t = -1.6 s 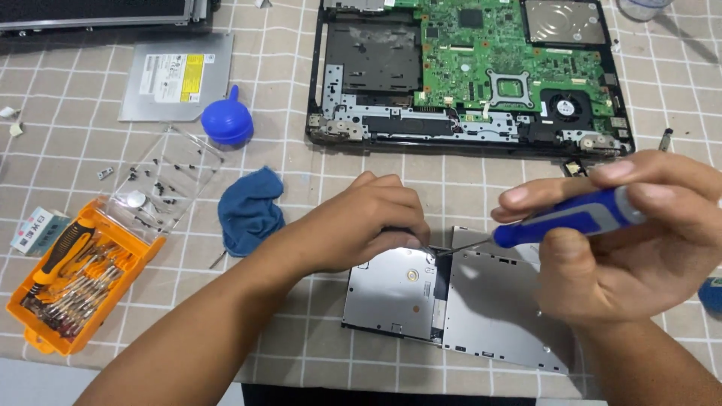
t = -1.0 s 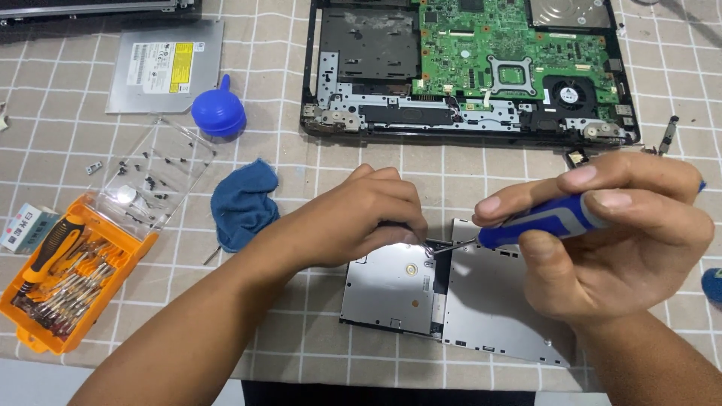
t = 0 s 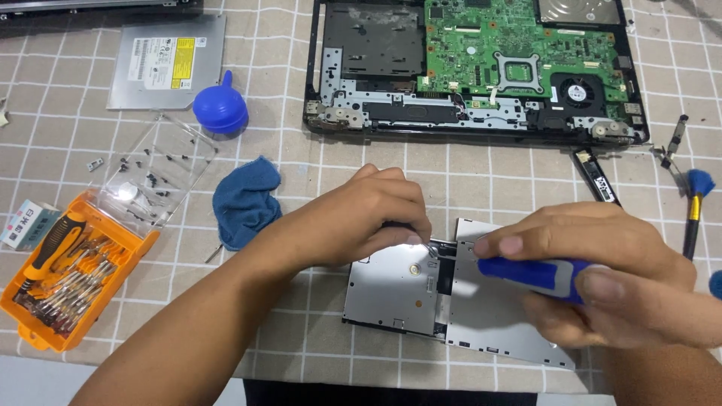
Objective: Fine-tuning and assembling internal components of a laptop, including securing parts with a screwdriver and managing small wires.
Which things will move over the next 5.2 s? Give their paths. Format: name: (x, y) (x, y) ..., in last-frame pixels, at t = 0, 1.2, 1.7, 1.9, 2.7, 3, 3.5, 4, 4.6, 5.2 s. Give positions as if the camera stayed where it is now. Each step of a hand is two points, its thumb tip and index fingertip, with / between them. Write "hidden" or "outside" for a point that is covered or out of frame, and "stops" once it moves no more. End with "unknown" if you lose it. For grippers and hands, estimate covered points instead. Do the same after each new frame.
blue-handled screwdriver: (525, 274) (522, 265) (479, 275) (475, 301) (662, 316) (625, 273) (638, 291) stops
silver optical drive with open tray: (459, 293) (459, 293) (459, 304) (455, 306) (472, 299) (472, 299) (477, 295) (455, 313) (489, 277) (500, 279)
metal tweezers: hidden hidden hidden hidden hidden (372, 199) (347, 201) stops
left hand: (424, 241)/(424, 245) (422, 240)/(424, 244) (418, 242)/(422, 244) (421, 246)/(424, 248) (408, 244)/(411, 246) (369, 205)/(371, 197) (415, 342)/(429, 237) (406, 358)/(441, 236) (462, 363)/(416, 268) (500, 388)/(451, 314)
right hand: (515, 286)/(504, 243) (514, 264)/(536, 236) (496, 313)/(494, 290) (494, 337)/(491, 328) (658, 302)/outside (625, 297)/(648, 322) (543, 278)/(536, 245) (448, 263)/(443, 262) (562, 356)/(556, 350) (539, 291)/(532, 287)

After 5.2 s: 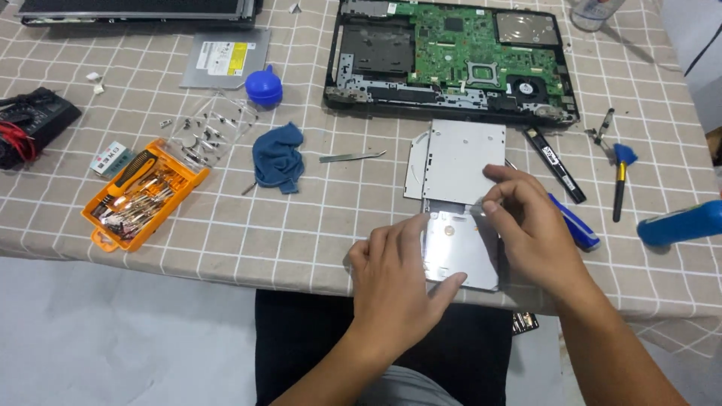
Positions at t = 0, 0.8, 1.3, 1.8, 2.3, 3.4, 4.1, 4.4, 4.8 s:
metal tweezers: (352, 157) (371, 161) (389, 158) (448, 148) (470, 40) outside (436, 135) (429, 193) (424, 213)
tiny metal part: (477, 208) hidden hidden hidden hidden hidden (459, 169) (450, 191) (443, 208)
left hand: (461, 278)/(424, 220) (366, 162)/(363, 157) (380, 163)/(381, 156) (455, 162)/(451, 157) (464, 61)/(441, 39) (450, 42)/(426, 19) (423, 139)/(427, 144) (420, 195)/(422, 202) (419, 212)/(419, 216)
right hand: (488, 204)/(484, 204) (485, 144)/(483, 134) (431, 135)/(420, 138) (521, 126)/(485, 138) unknown

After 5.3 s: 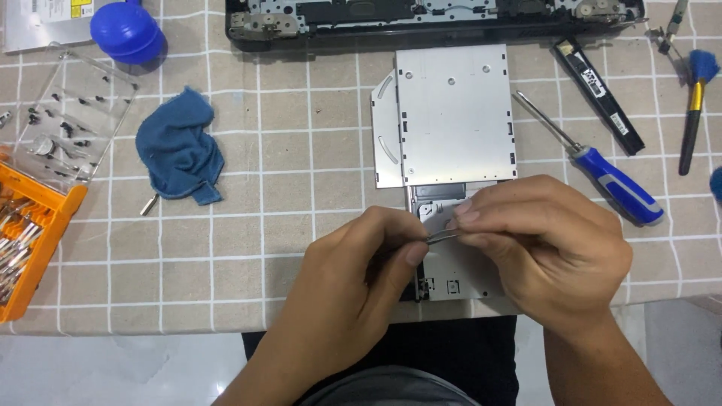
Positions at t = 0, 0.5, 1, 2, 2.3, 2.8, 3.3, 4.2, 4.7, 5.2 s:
metal tweezers: (434, 237) (444, 246) (458, 256) (462, 256) (459, 248) (449, 239) (449, 237) (379, 212) hidden hidden
tiny metal part: (453, 229) (469, 237) (491, 246) (491, 242) (488, 239) (475, 229) (470, 228) (401, 198) hidden hidden
left hand: (423, 250)/(424, 246) (431, 257)/(432, 254) (443, 272)/(442, 260) (447, 275)/(445, 266) (442, 268)/(440, 261) (433, 256)/(431, 254) (432, 256)/(429, 249) (372, 227)/(370, 219) (45, 224)/(44, 258) (11, 310)/outside
right hand: (464, 226)/(466, 221) (476, 235)/(479, 230) (484, 242)/(507, 241) (489, 237)/(507, 237) (485, 234)/(505, 228) (471, 224)/(492, 221) (477, 229)/(487, 219) (418, 195)/(412, 211) (456, 217)/(480, 203) (222, 119)/(216, 116)

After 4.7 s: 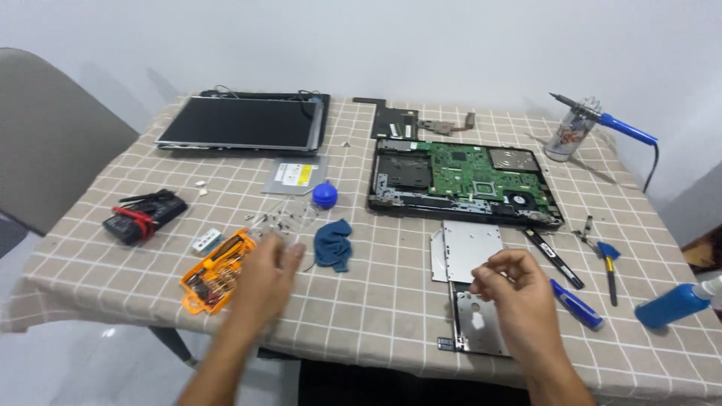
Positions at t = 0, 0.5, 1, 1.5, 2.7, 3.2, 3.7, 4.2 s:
orange screwdriver bit case with clear lid: (220, 268) (245, 257) (288, 263) (300, 259) (294, 262) stops
blue rubber air blower: (325, 195) (325, 195) (331, 185) (339, 204) stops
left hand: (300, 247)/(285, 264) (243, 293)/(200, 252) (292, 297)/(250, 273) (306, 277)/(275, 277) (394, 262)/(390, 253) (393, 260)/(388, 255) (391, 258)/(388, 258) (403, 255)/(402, 260)
right hand: (479, 273)/(489, 265) (393, 217)/(389, 216) (315, 197)/(318, 196) (328, 218)/(335, 216) (412, 255)/(415, 237) (415, 251)/(411, 237) (411, 253)/(409, 238) (420, 249)/(420, 238)

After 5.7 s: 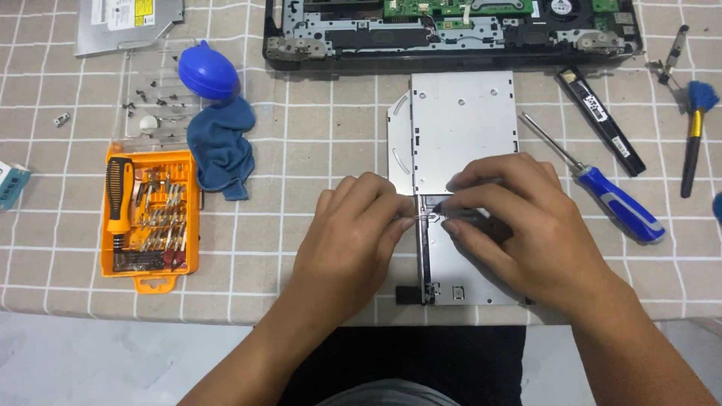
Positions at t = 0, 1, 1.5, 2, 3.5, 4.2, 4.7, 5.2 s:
metal tweezers: (420, 217) (417, 211) (417, 212) (418, 210) (406, 209) stops
left hand: (410, 222)/(409, 216) (406, 214)/(406, 213) (410, 222)/(408, 212) (411, 222)/(406, 209) (427, 262)/(426, 229) (416, 261)/(429, 225) (413, 257)/(422, 215) (411, 237)/(424, 205)
right hand: (447, 224)/(446, 204) (431, 216)/(435, 208) (430, 209)/(436, 204) (433, 211)/(438, 203) (465, 223)/(465, 210) (457, 225)/(462, 217) (434, 219)/(445, 213) (437, 224)/(443, 217)

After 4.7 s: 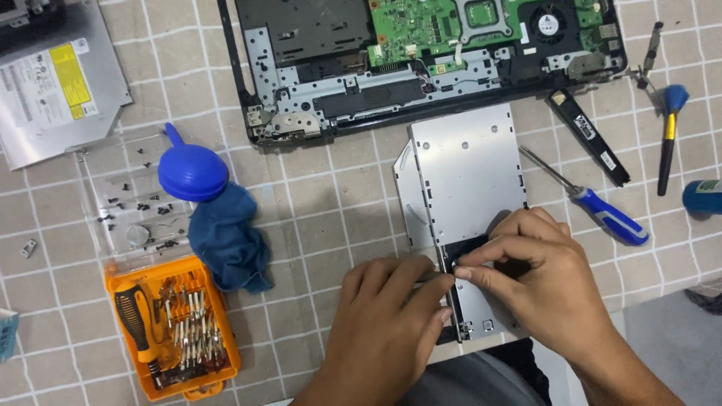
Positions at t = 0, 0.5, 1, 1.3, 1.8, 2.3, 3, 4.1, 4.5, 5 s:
left hand: (444, 315)/(448, 279) (439, 296)/(447, 270) (423, 286)/(446, 271) (427, 284)/(448, 271) (416, 285)/(447, 272) (410, 270)/(446, 268) (415, 271)/(451, 275) (432, 279)/(445, 275) (428, 275)/(441, 274) (417, 277)/(448, 277)
right hand: (455, 274)/(464, 266) (458, 275)/(462, 267) (464, 277)/(462, 271) (467, 277)/(460, 268) (469, 271)/(466, 263) (470, 271)/(465, 265) (470, 272)/(468, 268) (465, 271)/(465, 262) (466, 269)/(467, 269) (466, 278)/(465, 266)

